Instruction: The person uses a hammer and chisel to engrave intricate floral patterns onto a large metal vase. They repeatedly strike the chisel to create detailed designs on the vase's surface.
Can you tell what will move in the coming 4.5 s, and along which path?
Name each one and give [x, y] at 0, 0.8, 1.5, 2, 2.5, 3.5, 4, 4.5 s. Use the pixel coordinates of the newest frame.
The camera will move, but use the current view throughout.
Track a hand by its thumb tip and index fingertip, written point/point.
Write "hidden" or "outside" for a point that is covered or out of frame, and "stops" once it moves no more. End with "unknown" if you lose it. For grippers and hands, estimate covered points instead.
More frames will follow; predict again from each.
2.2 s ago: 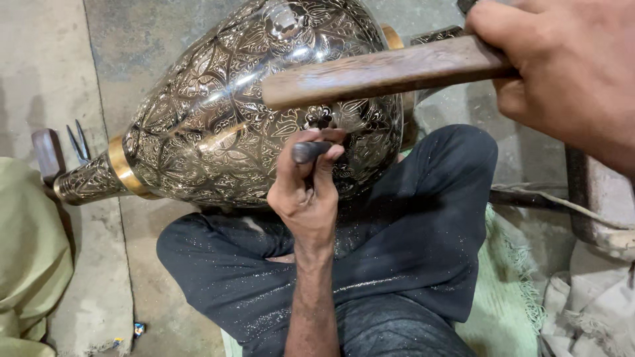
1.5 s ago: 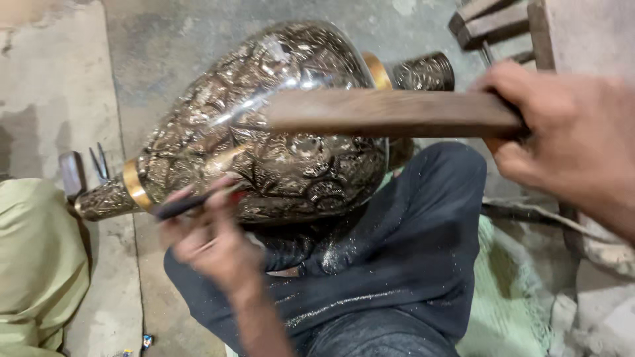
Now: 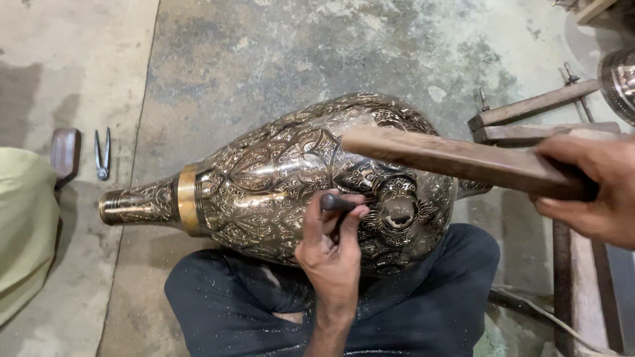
wooden striking stick: [471, 163] [300, 223] [339, 212] [259, 226] [312, 220] [279, 260] [363, 194] [380, 187]
dark metal chisel: [340, 204] [335, 225] [331, 242] hidden hidden hidden [338, 230] [343, 221]
left hand: [358, 211]/[333, 188] [344, 218]/[329, 222] [349, 225]/[344, 223] [344, 227]/[330, 222] [347, 228]/[341, 251] [360, 220]/[343, 205] [352, 213]/[349, 224] [353, 213]/[351, 209]
right hand: [532, 198]/[528, 153] [417, 185]/[416, 167] [402, 189]/[402, 165] [398, 223]/[381, 174] [416, 214]/[390, 161] [398, 203]/[395, 180] [447, 188]/[441, 158] [454, 167]/[453, 151]

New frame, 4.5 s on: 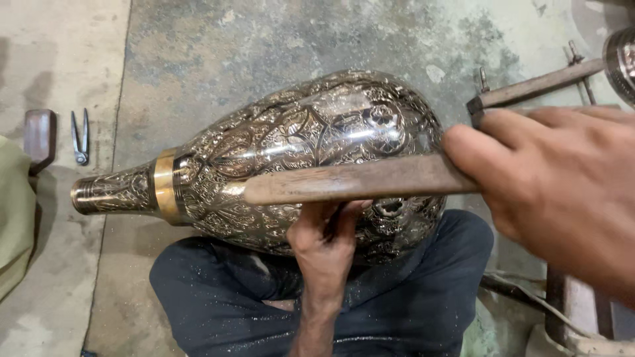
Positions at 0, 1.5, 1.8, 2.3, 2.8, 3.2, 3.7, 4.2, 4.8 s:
wooden striking stick: [377, 178] [305, 213] [259, 205] [411, 141] [460, 157] [396, 158] [350, 125] [431, 145] [405, 155]
dark metal chisel: [335, 212] hidden [326, 227] [326, 172] [357, 181] [353, 196] [357, 180] [353, 184] [353, 191]
left hand: [346, 204]/[344, 200] [344, 204]/[337, 212] [346, 206]/[338, 203] [350, 188]/[335, 164] [362, 191]/[356, 161] [363, 188]/[359, 175] [364, 190]/[356, 176] [361, 191]/[354, 163] [363, 193]/[357, 172]
right hand: [459, 158]/[460, 139] [416, 183]/[401, 151] [404, 171]/[409, 144] [511, 178]/[520, 165] [549, 178]/[541, 157] [525, 169]/[504, 136] [478, 146]/[480, 124] [526, 173]/[522, 154] [525, 168]/[505, 141]

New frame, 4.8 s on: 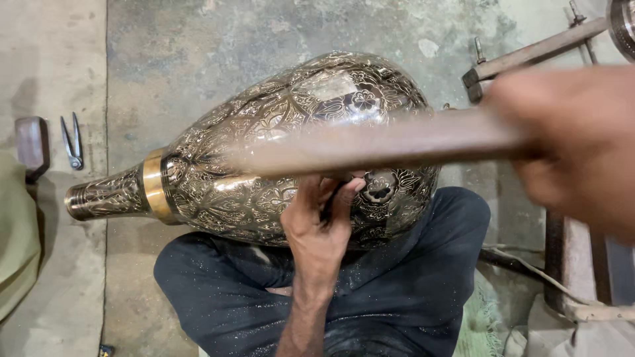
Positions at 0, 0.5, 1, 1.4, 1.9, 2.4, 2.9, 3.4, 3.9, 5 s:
wooden striking stick: [392, 142] [498, 130] [485, 146] [578, 58] [441, 141] [491, 98] [429, 141] [464, 121] [550, 61] [447, 131]
dark metal chisel: [339, 182] [391, 135] [401, 145] [397, 142] [388, 155] [389, 146] [377, 165] [374, 144] [384, 141] [374, 153]
left hand: [350, 183]/[342, 163] [383, 155]/[391, 112] [387, 163]/[406, 130] [385, 160]/[398, 126] [384, 164]/[391, 144] [374, 157]/[388, 137] [374, 165]/[380, 155] [371, 164]/[379, 131] [374, 163]/[384, 123] [362, 163]/[377, 133]
right hand: [514, 148]/[492, 121] [545, 185]/[548, 167] [540, 184]/[541, 156] [511, 134]/[520, 126] [535, 168]/[527, 141] [535, 166]/[523, 135] [514, 158]/[509, 129] [530, 163]/[528, 133] [541, 143]/[550, 144] [511, 133]/[509, 119]

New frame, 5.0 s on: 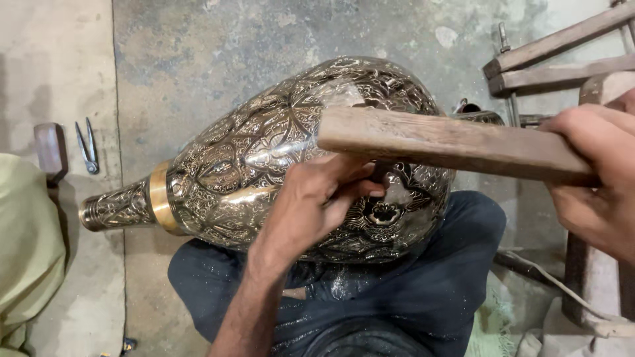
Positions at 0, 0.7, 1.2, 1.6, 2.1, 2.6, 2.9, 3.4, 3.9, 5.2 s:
wooden striking stick: [461, 146] [429, 148] [433, 147] [497, 139] [399, 141] [407, 165] [404, 145] [403, 161] [393, 146] [381, 116]
dark metal chisel: [377, 172] [372, 176] [357, 173] [368, 180] [362, 184] [363, 201] [364, 183] [362, 198] [370, 183] [387, 179]
left hand: [364, 180]/[380, 152] [361, 181]/[374, 166] [366, 179]/[366, 159] [374, 183]/[367, 159] [370, 192]/[366, 173] [371, 194]/[376, 188] [367, 191]/[374, 183] [373, 187]/[376, 177] [369, 186]/[371, 183] [382, 188]/[397, 172]
right hand: [536, 153]/[534, 137] [542, 185]/[529, 144] [529, 180]/[533, 160] [559, 178]/[549, 131] [549, 154]/[550, 143] [543, 158]/[541, 132] [539, 162]/[543, 138] [534, 155]/[529, 129] [545, 148]/[539, 131] [523, 179]/[523, 150]

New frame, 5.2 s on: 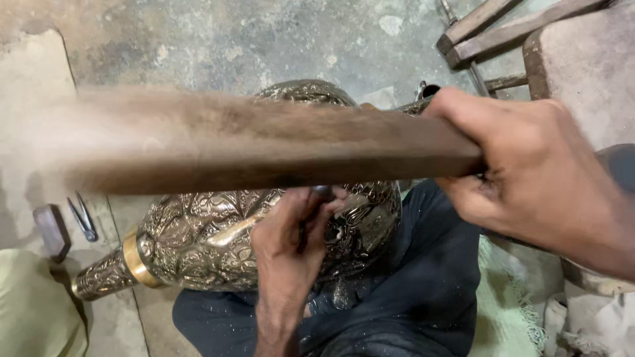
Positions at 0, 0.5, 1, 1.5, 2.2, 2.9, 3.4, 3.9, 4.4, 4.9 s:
wooden striking stick: [283, 144] [339, 167] [370, 164] [438, 108] [442, 118] [467, 136] [423, 186] [512, 154] [439, 173] [434, 159]
dark metal chisel: [319, 195] [323, 200] [321, 196] [339, 180] [354, 176] [329, 158] [381, 179] [385, 181] [390, 191] [377, 184]
left hand: [319, 204]/[325, 187] [326, 200]/[335, 191] [325, 199]/[329, 178] [330, 201]/[341, 164] [345, 196]/[351, 159] [338, 182]/[333, 140] [354, 186]/[381, 165] [361, 198]/[386, 171] [361, 195]/[395, 179] [353, 188]/[376, 170]
right hand: [438, 169]/[428, 140] [459, 150]/[449, 131] [478, 165]/[463, 149] [476, 167]/[481, 140] [476, 176]/[475, 143] [453, 220]/[479, 169] [452, 230]/[454, 204] [459, 204]/[465, 197] [452, 225]/[460, 206] [469, 207]/[471, 184]

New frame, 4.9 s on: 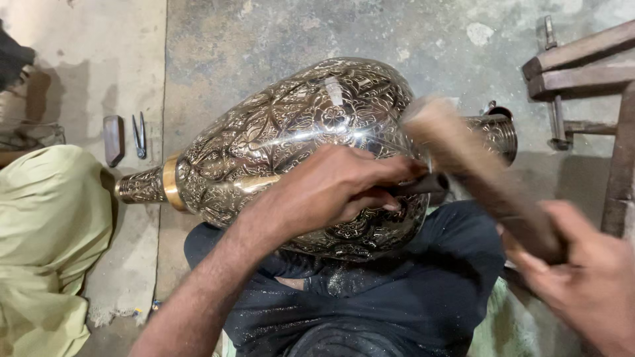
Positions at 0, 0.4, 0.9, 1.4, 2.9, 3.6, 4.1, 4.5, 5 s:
wooden striking stick: [486, 180] [497, 169] [464, 205] [569, 266] [514, 193] [546, 216] [507, 190] [508, 169] [483, 129]
dark metal chisel: [417, 186] [438, 179] [433, 199] [440, 210] [404, 190] [184, 276] [264, 176] [370, 130] [372, 130]
left hand: [389, 183]/[420, 171] [410, 182]/[446, 164] [408, 195]/[449, 186] [415, 202]/[450, 200] [384, 198]/[411, 176] [191, 261]/[173, 258] [292, 180]/[276, 153] [368, 146]/[370, 112] [374, 148]/[369, 105]
right hand: [509, 243]/[520, 220] [488, 246]/[502, 225] [464, 263]/[476, 237] [477, 262]/[500, 261] [526, 247]/[538, 223] [485, 241]/[501, 236] [488, 243]/[495, 219] [532, 224]/[552, 205] [578, 168]/[582, 155]

